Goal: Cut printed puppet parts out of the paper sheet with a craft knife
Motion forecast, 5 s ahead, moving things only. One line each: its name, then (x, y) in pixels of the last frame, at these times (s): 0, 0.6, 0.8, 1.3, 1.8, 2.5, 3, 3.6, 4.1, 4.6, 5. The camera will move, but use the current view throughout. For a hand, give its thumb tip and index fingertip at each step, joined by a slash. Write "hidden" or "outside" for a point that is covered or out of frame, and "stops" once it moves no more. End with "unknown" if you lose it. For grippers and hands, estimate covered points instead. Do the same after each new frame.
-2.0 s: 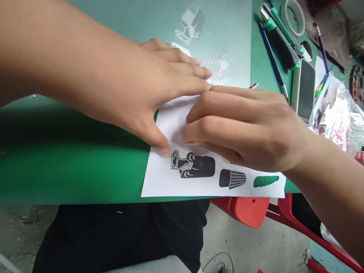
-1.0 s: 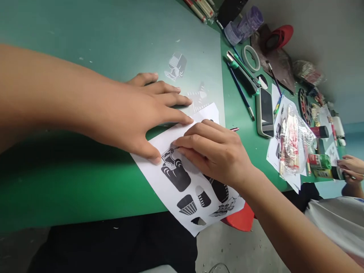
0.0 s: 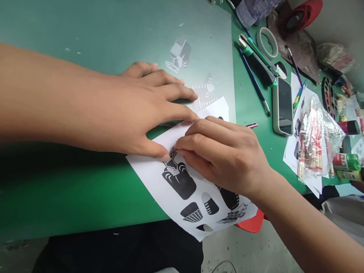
white paper sheet printed with puppet parts: (191, 171) (193, 171) (192, 171) (192, 171) (192, 166) (190, 171) (189, 171) (187, 170) (186, 169) (183, 163) (183, 163)
maroon pen-style craft knife: (216, 137) (215, 134) (215, 133) (214, 132) (220, 146) (215, 151) (218, 150) (219, 157) (219, 162) (209, 172) (206, 175)
left hand: (171, 150)/(195, 124) (167, 150)/(194, 125) (170, 146)/(192, 126) (172, 145)/(188, 127) (171, 152)/(195, 122) (168, 156)/(194, 122) (169, 155)/(197, 121) (168, 156)/(196, 120) (168, 156)/(193, 120) (168, 157)/(196, 120) (170, 157)/(193, 120)
right hand: (183, 145)/(183, 153) (183, 145)/(178, 151) (182, 146)/(179, 151) (181, 142)/(179, 152) (202, 139)/(196, 147) (187, 145)/(183, 153) (190, 147)/(184, 155) (192, 149)/(188, 162) (193, 152)/(187, 162) (195, 161)/(188, 172) (195, 162)/(186, 175)

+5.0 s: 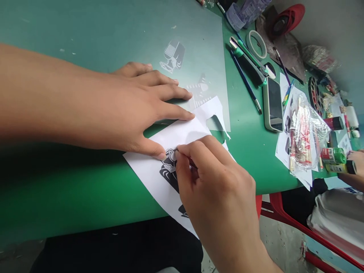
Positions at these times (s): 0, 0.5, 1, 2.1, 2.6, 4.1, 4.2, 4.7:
white paper sheet printed with puppet parts: (179, 161) (178, 160) (202, 150) (205, 144) (223, 145) (226, 135) (222, 133) (207, 128)
maroon pen-style craft knife: (202, 171) (198, 171) (223, 138) (213, 162) (211, 163) (208, 166) stops
left hand: (166, 155)/(188, 119) (164, 154)/(190, 119) (182, 140)/(178, 113) (172, 149)/(192, 122) (172, 148)/(190, 124) (181, 138)/(198, 125) (182, 136)/(198, 124) (185, 142)/(192, 128)
right hand: (191, 159)/(183, 172) (190, 157)/(181, 167) (200, 130)/(196, 137) (194, 148)/(187, 154) (195, 151)/(188, 160) (200, 156)/(190, 164) (199, 157)/(190, 166) (197, 154)/(188, 162)

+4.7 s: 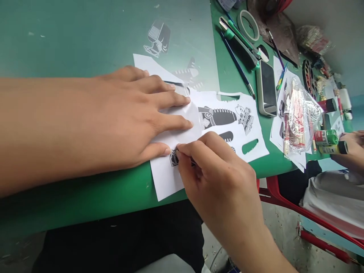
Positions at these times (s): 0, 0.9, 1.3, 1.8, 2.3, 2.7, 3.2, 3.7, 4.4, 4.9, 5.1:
white paper sheet printed with puppet parts: (199, 127) (195, 124) (204, 118) (207, 111) (208, 112) (207, 113) (206, 114) (206, 115) (201, 118) stops
maroon pen-style craft knife: (202, 167) (206, 163) (203, 167) (201, 170) (201, 176) (200, 177) (201, 177) (207, 169) (223, 146) stops
left hand: (177, 146)/(185, 127) (167, 139)/(170, 128) (160, 153)/(188, 131) (162, 156)/(191, 131) (165, 154)/(188, 133) (164, 153)/(189, 132) (163, 154)/(188, 133) (164, 155)/(189, 134) (162, 153)/(184, 128) (167, 153)/(187, 126) (162, 155)/(189, 125)
right hand: (191, 155)/(182, 164) (185, 152)/(179, 157) (186, 152)/(178, 161) (187, 153)/(179, 165) (189, 161)/(178, 166) (192, 162)/(181, 171) (191, 163)/(182, 173) (194, 163)/(187, 173) (193, 153)/(187, 165) (191, 153)/(184, 164) (191, 153)/(186, 163)

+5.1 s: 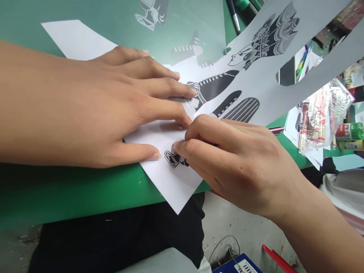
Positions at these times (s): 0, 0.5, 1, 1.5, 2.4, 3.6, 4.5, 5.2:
white paper sheet printed with puppet parts: (205, 106) (192, 124) (198, 128) (194, 133) (193, 132) (200, 139) (210, 146) (211, 161)
maroon pen-style craft knife: (229, 141) (239, 154) (227, 152) (213, 160) (213, 150) (225, 153) (235, 156) (190, 172)
left hand: (159, 148)/(190, 115) (160, 168)/(175, 134) (165, 175)/(197, 124) (151, 165)/(191, 127) (155, 162)/(184, 132) (160, 164)/(191, 119) (155, 177)/(186, 115) (149, 171)/(186, 127)
right hand: (192, 147)/(186, 157) (223, 142)/(216, 140) (193, 157)/(187, 168) (189, 153)/(178, 169) (180, 156)/(174, 167) (200, 143)/(192, 151) (229, 152)/(223, 151) (170, 162)/(163, 170)

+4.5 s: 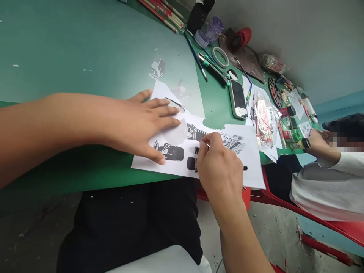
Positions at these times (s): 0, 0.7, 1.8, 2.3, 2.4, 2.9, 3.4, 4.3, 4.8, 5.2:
white paper sheet printed with puppet parts: (193, 140) (193, 147) (189, 143) (181, 140) (181, 140) (179, 140) stops
maroon pen-style craft knife: (210, 148) (181, 152) (176, 158) (176, 158) (177, 159) (185, 153) (189, 147) (188, 149) stops
left hand: (160, 160)/(178, 123) (157, 155)/(178, 130) (156, 149)/(176, 132) (156, 149)/(175, 132) (156, 150)/(175, 131) (157, 148)/(177, 131) (156, 146)/(176, 129) (155, 145)/(177, 130) (155, 145)/(178, 130) (153, 151)/(177, 130)
right hand: (206, 145)/(203, 146) (170, 147)/(166, 152) (169, 151)/(163, 157) (167, 153)/(161, 157) (167, 154)/(161, 157) (172, 154)/(165, 157) (171, 149)/(168, 155) stops

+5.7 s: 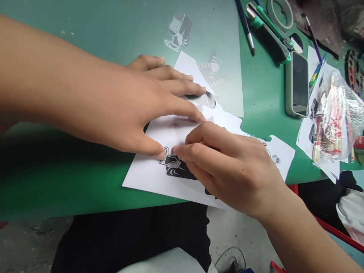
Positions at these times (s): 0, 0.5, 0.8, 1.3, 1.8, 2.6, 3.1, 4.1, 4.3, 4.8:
white paper sheet printed with puppet parts: (202, 140) (201, 142) (200, 143) (200, 142) (200, 146) (202, 151) (201, 147) (201, 153) (206, 147) (213, 150)
maroon pen-style craft knife: (221, 148) (220, 141) (221, 141) (221, 141) (220, 128) (218, 112) (237, 130) (237, 133) (244, 118) (252, 122)
left hand: (166, 149)/(200, 122) (169, 147)/(202, 120) (169, 144)/(197, 120) (167, 151)/(202, 122) (166, 151)/(201, 118) (167, 149)/(202, 108) (168, 149)/(204, 116) (169, 158)/(199, 106) (168, 148)/(189, 87) (176, 119)/(198, 82)
right hand: (192, 151)/(186, 161) (191, 148)/(184, 159) (191, 148)/(185, 158) (191, 150)/(187, 159) (186, 143)/(185, 157) (187, 140)/(182, 151) (216, 123)/(203, 136) (216, 136)/(204, 144) (234, 113)/(223, 115) (248, 110)/(237, 112)

